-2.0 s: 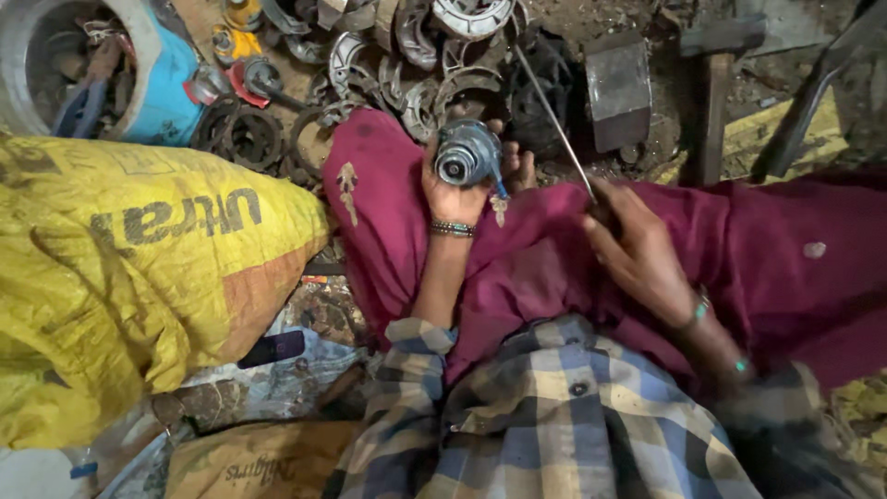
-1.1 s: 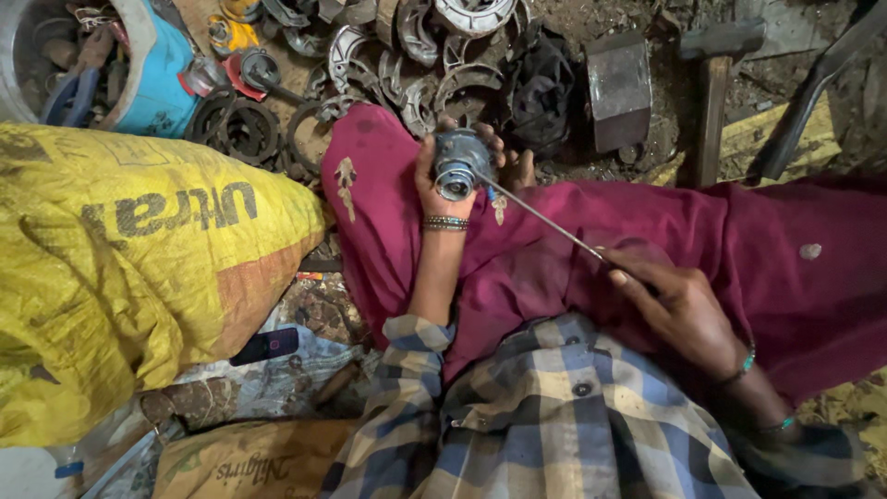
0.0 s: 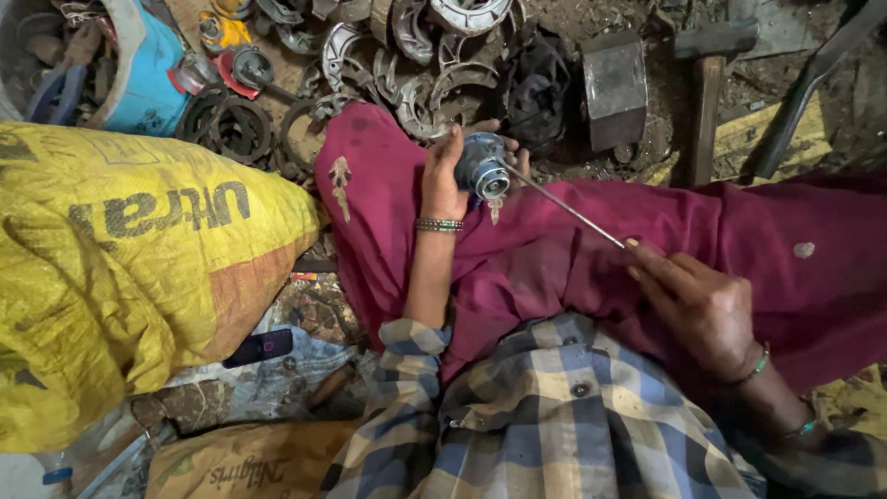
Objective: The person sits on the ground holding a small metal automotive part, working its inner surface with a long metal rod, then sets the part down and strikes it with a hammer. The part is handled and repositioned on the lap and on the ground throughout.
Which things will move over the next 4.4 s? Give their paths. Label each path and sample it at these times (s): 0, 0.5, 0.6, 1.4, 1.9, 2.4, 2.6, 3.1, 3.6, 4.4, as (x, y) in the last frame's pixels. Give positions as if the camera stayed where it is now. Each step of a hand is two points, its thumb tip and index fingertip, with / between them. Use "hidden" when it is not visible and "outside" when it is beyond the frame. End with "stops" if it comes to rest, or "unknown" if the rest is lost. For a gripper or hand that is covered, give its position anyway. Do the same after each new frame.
blue-grey bell-shaped metal part: (484, 165) (492, 172) (497, 173) (503, 180) (504, 176) (486, 155) (467, 143) (464, 144) (446, 138) (486, 164)
long thin screwdriver with dark handle: (589, 223) (593, 224) (595, 227) (613, 212) (622, 190) (636, 182) (585, 210) (563, 207) (527, 196) (529, 122)
left hand: (453, 127)/(493, 124) (469, 128)/(506, 134) (478, 135)/(511, 138) (503, 147)/(516, 148) (500, 151)/(509, 142) (470, 132)/(480, 117) (446, 127)/(454, 117) (440, 131)/(447, 110) (414, 124)/(422, 109) (446, 149)/(469, 132)
right hand: (635, 270)/(632, 242) (647, 274)/(634, 243) (648, 284)/(638, 248) (682, 268)/(656, 224) (694, 231)/(674, 200) (723, 213)/(699, 190) (639, 249)/(633, 224) (606, 251)/(602, 219) (571, 248)/(563, 215) (559, 188)/(554, 147)

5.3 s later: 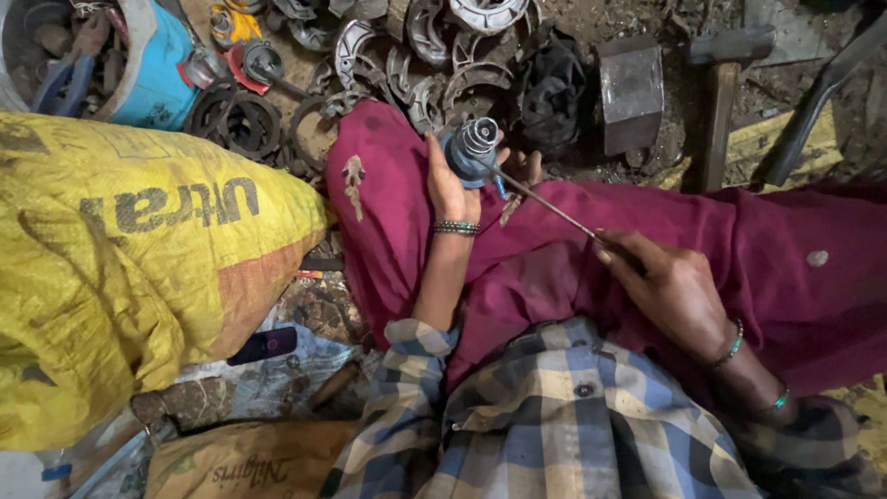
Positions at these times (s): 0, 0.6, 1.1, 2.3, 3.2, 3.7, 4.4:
blue-grey bell-shaped metal part: (473, 150) (487, 147) (494, 147) (500, 143) (495, 120) (488, 107) (492, 80)
long thin screwdriver with dark handle: (565, 218) (573, 214) (586, 211) (578, 218) (568, 153) (565, 159) (573, 153)
left hand: (426, 135)/(461, 116) (453, 126)/(477, 118) (460, 126)/(478, 116) (465, 123)/(477, 118) (485, 77)/(475, 105) (490, 95)/(481, 99) (466, 74)/(477, 68)
right hand: (605, 257)/(607, 236) (609, 253)/(612, 233) (619, 252)/(621, 229) (609, 253)/(598, 242) (601, 178)/(601, 162) (584, 188)/(586, 163) (600, 187)/(606, 158)

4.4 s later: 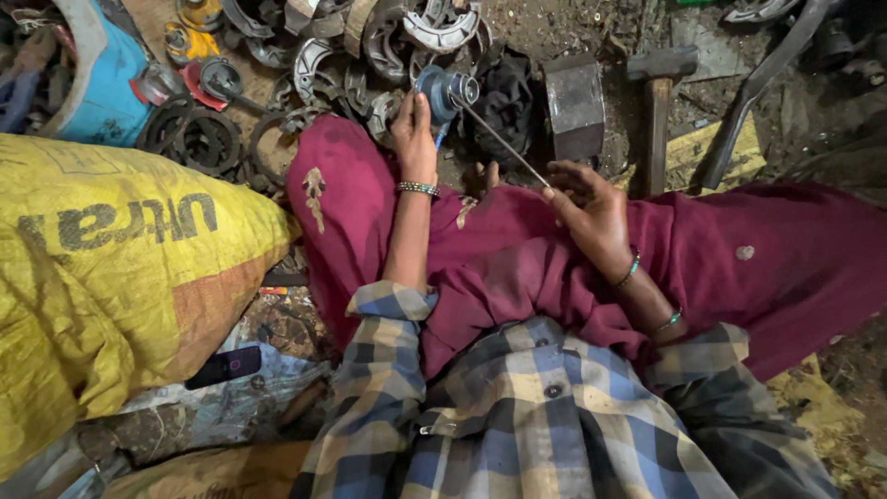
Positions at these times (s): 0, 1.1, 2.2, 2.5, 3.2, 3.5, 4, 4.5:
blue-grey bell-shaped metal part: (445, 94) (457, 108) (461, 118) (453, 117) (456, 117) (455, 112) (531, 90) (594, 86)
long thin screwdriver with dark handle: (523, 161) (547, 124) (512, 157) (539, 102) (526, 82) (542, 97) hidden hidden
long bent flat metal bar: (757, 80) (757, 80) (757, 80) (757, 80) (757, 80) (757, 80) (757, 80) (795, 60)
left hand: (420, 88)/(430, 83) (423, 100)/(438, 98) (461, 117)/(456, 122) (454, 122)/(447, 124) (470, 130)/(451, 136) (476, 135)/(458, 137) (539, 119)/(519, 116) (596, 116)/(578, 101)
right hand: (549, 191)/(553, 165) (554, 183)/(571, 154) (550, 186)/(546, 153) (565, 176)/(565, 137) (562, 175)/(553, 129) (560, 170)/(551, 122) (698, 107)/(723, 66) (688, 125)/(699, 129)

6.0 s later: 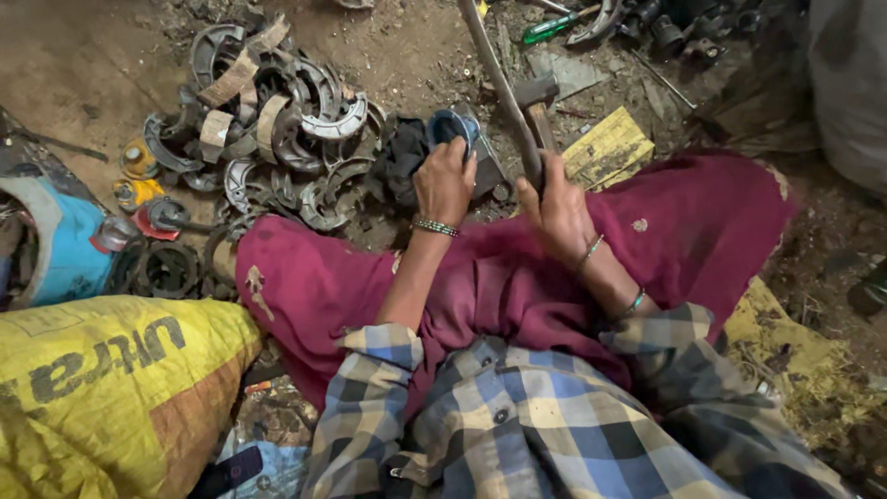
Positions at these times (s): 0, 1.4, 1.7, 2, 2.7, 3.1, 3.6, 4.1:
long bent flat metal bar: (499, 83) (497, 113) (493, 86) (499, 88) (485, 95) (491, 93) (483, 88) (496, 82)
left hand: (473, 154)/(461, 149) (454, 143)/(442, 142) (468, 145)/(453, 150) (460, 143)/(445, 147) (464, 143)/(449, 153) (467, 163)/(456, 156) (458, 173)/(451, 159) (452, 177)/(450, 162)
right hand: (525, 184)/(543, 156) (512, 184)/(529, 173) (522, 193)/(540, 171) (519, 179)/(537, 168) (518, 200)/(537, 180) (523, 195)/(538, 172) (520, 187)/(533, 175) (522, 178)/(538, 169)

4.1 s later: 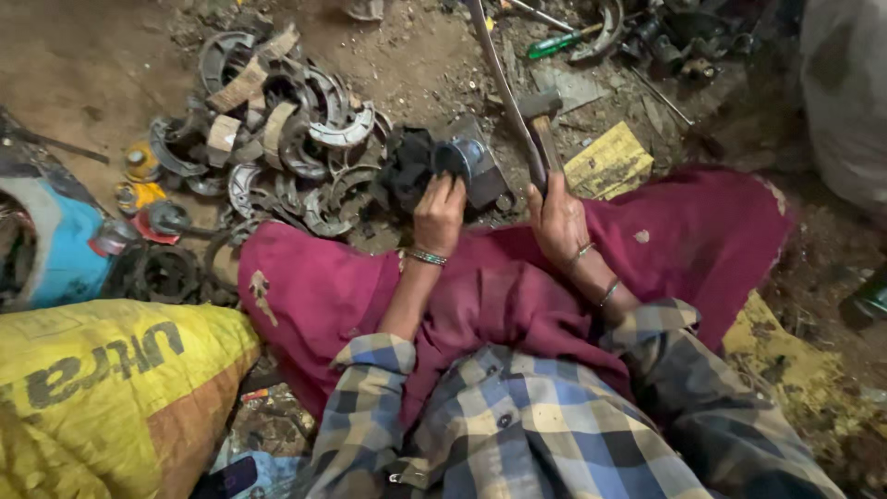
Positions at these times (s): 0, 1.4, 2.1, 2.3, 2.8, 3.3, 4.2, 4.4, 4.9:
long bent flat metal bar: (506, 94) (478, 117) (480, 108) (500, 113) (510, 102) (512, 107) (502, 148) (518, 103) (480, 137)
right hand: (530, 189)/(546, 180) (518, 207)/(533, 200) (521, 206)/(536, 199) (524, 193)/(542, 189) (531, 192)/(545, 189) (532, 192)/(548, 187) (519, 195)/(538, 195) (542, 197)/(555, 187) (519, 214)/(537, 204)

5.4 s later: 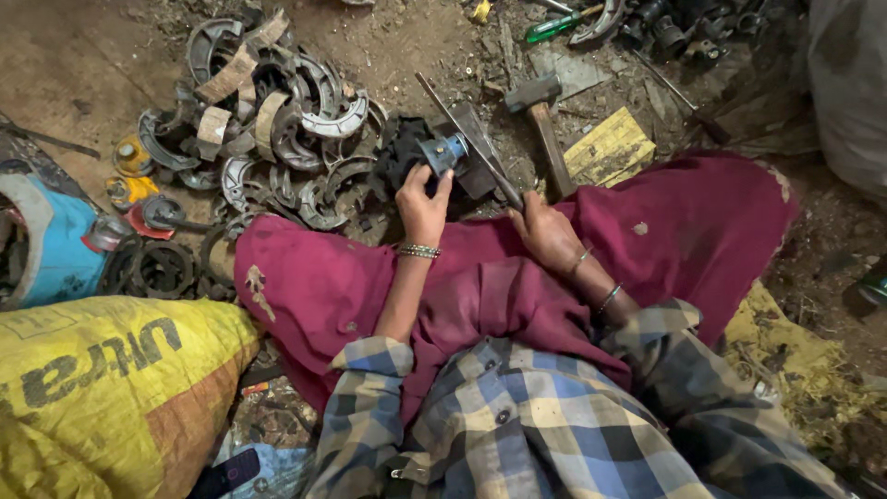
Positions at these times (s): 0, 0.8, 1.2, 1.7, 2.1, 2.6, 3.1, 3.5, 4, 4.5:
blue-grey bell-shaped metal part: (442, 154) (457, 149) (452, 147) (451, 145) (447, 145) (443, 146) (455, 146) (455, 151) (452, 146) (465, 141)
long bent flat metal bar: (471, 144) (500, 97) (498, 136) (483, 123) (480, 91) (479, 92) (487, 100) (485, 120) (478, 127) (493, 99)
left hand: (448, 171)/(438, 167) (459, 178)/(455, 171) (459, 174)/(455, 167) (456, 169)/(457, 158) (447, 174)/(447, 159) (442, 175)/(441, 162) (450, 186)/(446, 182) (449, 185)/(447, 178) (448, 147)/(433, 140) (473, 160)/(456, 149)
right hand: (512, 214)/(528, 206) (522, 180)/(538, 176) (514, 184)/(531, 178) (509, 188)/(528, 184) (515, 194)/(531, 186) (513, 188)/(529, 186) (519, 198)/(531, 183) (517, 201)/(535, 198) (514, 203)/(533, 201) (528, 192)/(540, 177)

